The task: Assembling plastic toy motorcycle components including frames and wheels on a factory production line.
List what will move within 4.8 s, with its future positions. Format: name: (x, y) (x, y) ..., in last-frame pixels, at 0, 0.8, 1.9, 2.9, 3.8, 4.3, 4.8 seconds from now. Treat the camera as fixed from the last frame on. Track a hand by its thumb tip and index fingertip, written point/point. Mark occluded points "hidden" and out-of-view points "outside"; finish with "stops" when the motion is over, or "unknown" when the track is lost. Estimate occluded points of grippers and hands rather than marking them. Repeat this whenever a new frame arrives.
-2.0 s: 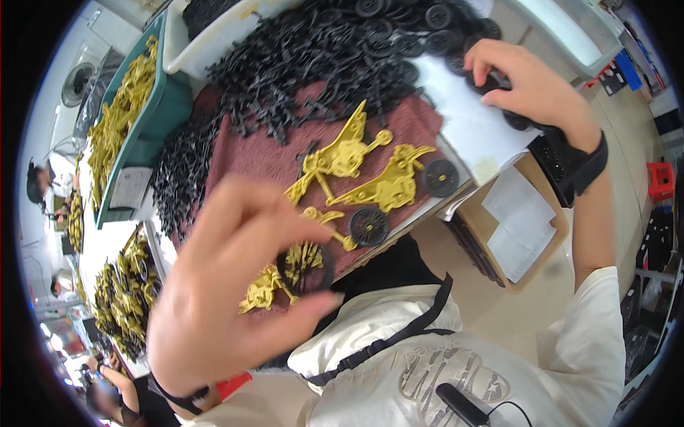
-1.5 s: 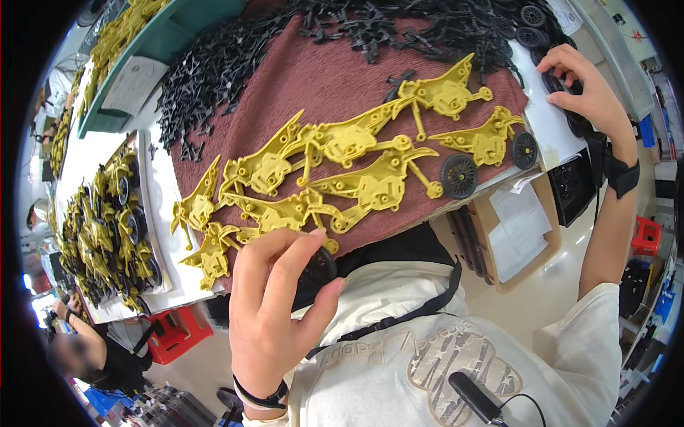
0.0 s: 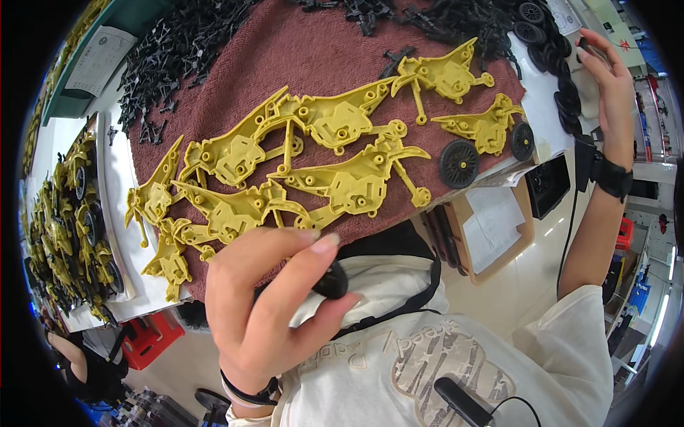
black spoked toy wheel: (329, 278) (277, 255) (328, 219) stops
black spoked toy wheel: (587, 50) (422, 199) (436, 193) stops
black spoked toy wheel: hidden hidden hidden (567, 134) (286, 261) (280, 254) (286, 246)
black spoked toy wheel: hidden hidden hidden hidden (195, 315) (172, 292) (211, 295)
yellow toy motorcycle frame half: (358, 184) (363, 186) (392, 142) stops
left hand: (344, 289)/(327, 242) (299, 267)/(269, 222) (335, 198)/(297, 119) (536, 3)/outside (213, 333)/(178, 299) (185, 306)/(161, 277) (224, 307)/(204, 277)
right hand: (583, 53)/(581, 31) (433, 230)/(421, 187) (568, 138)/(568, 113) (558, 135)/(567, 111) (319, 278)/(267, 239) (309, 284)/(289, 250) (311, 268)/(295, 244)

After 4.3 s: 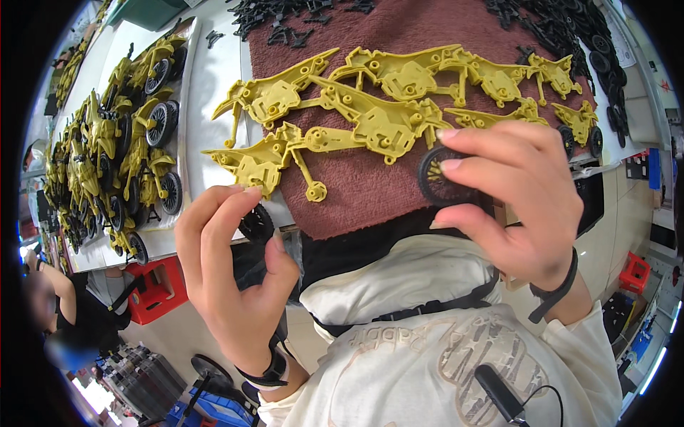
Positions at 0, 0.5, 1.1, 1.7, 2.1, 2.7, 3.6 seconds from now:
black spoked toy wheel: (446, 176) (441, 174) (463, 177) (462, 176) (458, 182) stops
black spoked toy wheel: (254, 221) (316, 228) (327, 213) (340, 191) stops
yellow toy motorcycle frame half: (387, 128) (380, 130) (398, 156) (397, 156) (392, 160) stops
left hand: (261, 245)/(251, 196) (319, 249)/(325, 199) (330, 236)/(311, 174) (346, 223)/(342, 179) (306, 240)/(300, 211) outside outside
right hand: (443, 224)/(454, 173) (441, 210)/(450, 174) (471, 208)/(475, 173) (465, 212)/(468, 172) (555, 397)/(533, 408) (603, 385)/(573, 403) (612, 370)/(587, 377)

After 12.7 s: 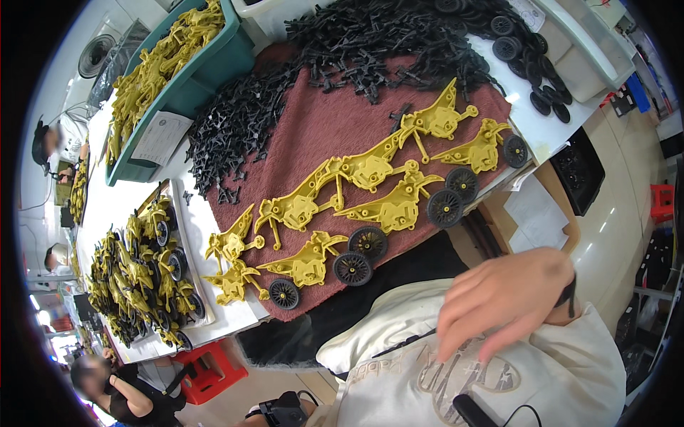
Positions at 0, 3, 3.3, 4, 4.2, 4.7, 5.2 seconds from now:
right hand: (485, 362)/(446, 356) (466, 68)/(462, 55) (462, 69)/(462, 58) (455, 64)/(455, 57) (460, 67)/(460, 60) (459, 67)/(458, 60) (447, 46)/(451, 37)

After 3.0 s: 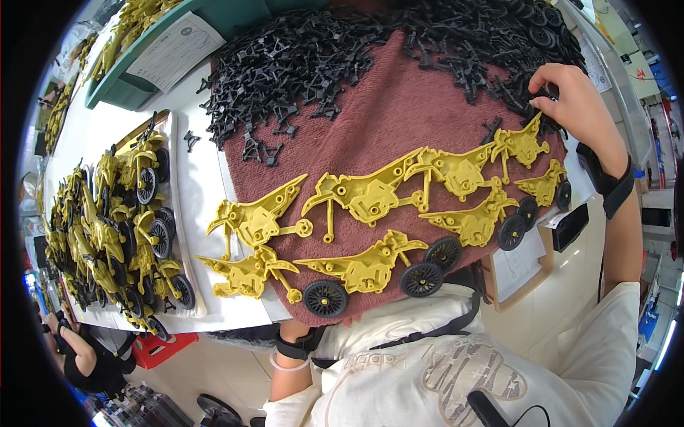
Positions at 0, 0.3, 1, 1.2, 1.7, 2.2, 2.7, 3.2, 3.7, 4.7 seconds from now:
black spoked toy wheel: hidden hidden hidden hidden hidden hidden (427, 348) (200, 362) (218, 290) (224, 318)
black spoked toy wheel: hidden hidden hidden hidden hidden hidden hidden (407, 319) (388, 323) (309, 290)
yellow toy motorcycle frame half: (247, 275) (247, 275) (247, 275) (247, 275) (247, 275) (247, 275) (247, 275) (247, 275) (256, 267) (249, 289)
right hand: (539, 101)/(540, 88) (536, 101)/(538, 90) (533, 94)/(534, 88) (536, 98)/(537, 92) (535, 98)/(536, 92) (546, 81)/(549, 74) (460, 339)/(461, 339) (394, 338)/(367, 328) (375, 348)/(357, 332) (298, 338)/(276, 298)

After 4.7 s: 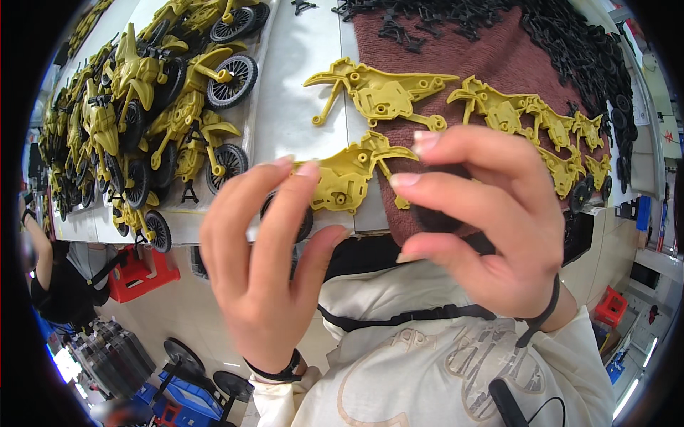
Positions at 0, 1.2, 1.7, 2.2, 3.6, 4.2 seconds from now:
black spoked toy wheel: (286, 217) (295, 199) stops
black spoked toy wheel: (444, 184) (416, 194) stops
yellow toy motorcycle frame half: (342, 178) (357, 161) stops
right hand: (406, 252)/(410, 181) (490, 238)/(497, 210) (536, 247)/(550, 230) (551, 241)/(561, 227) (620, 134)/(618, 116) (611, 124)/(612, 114)

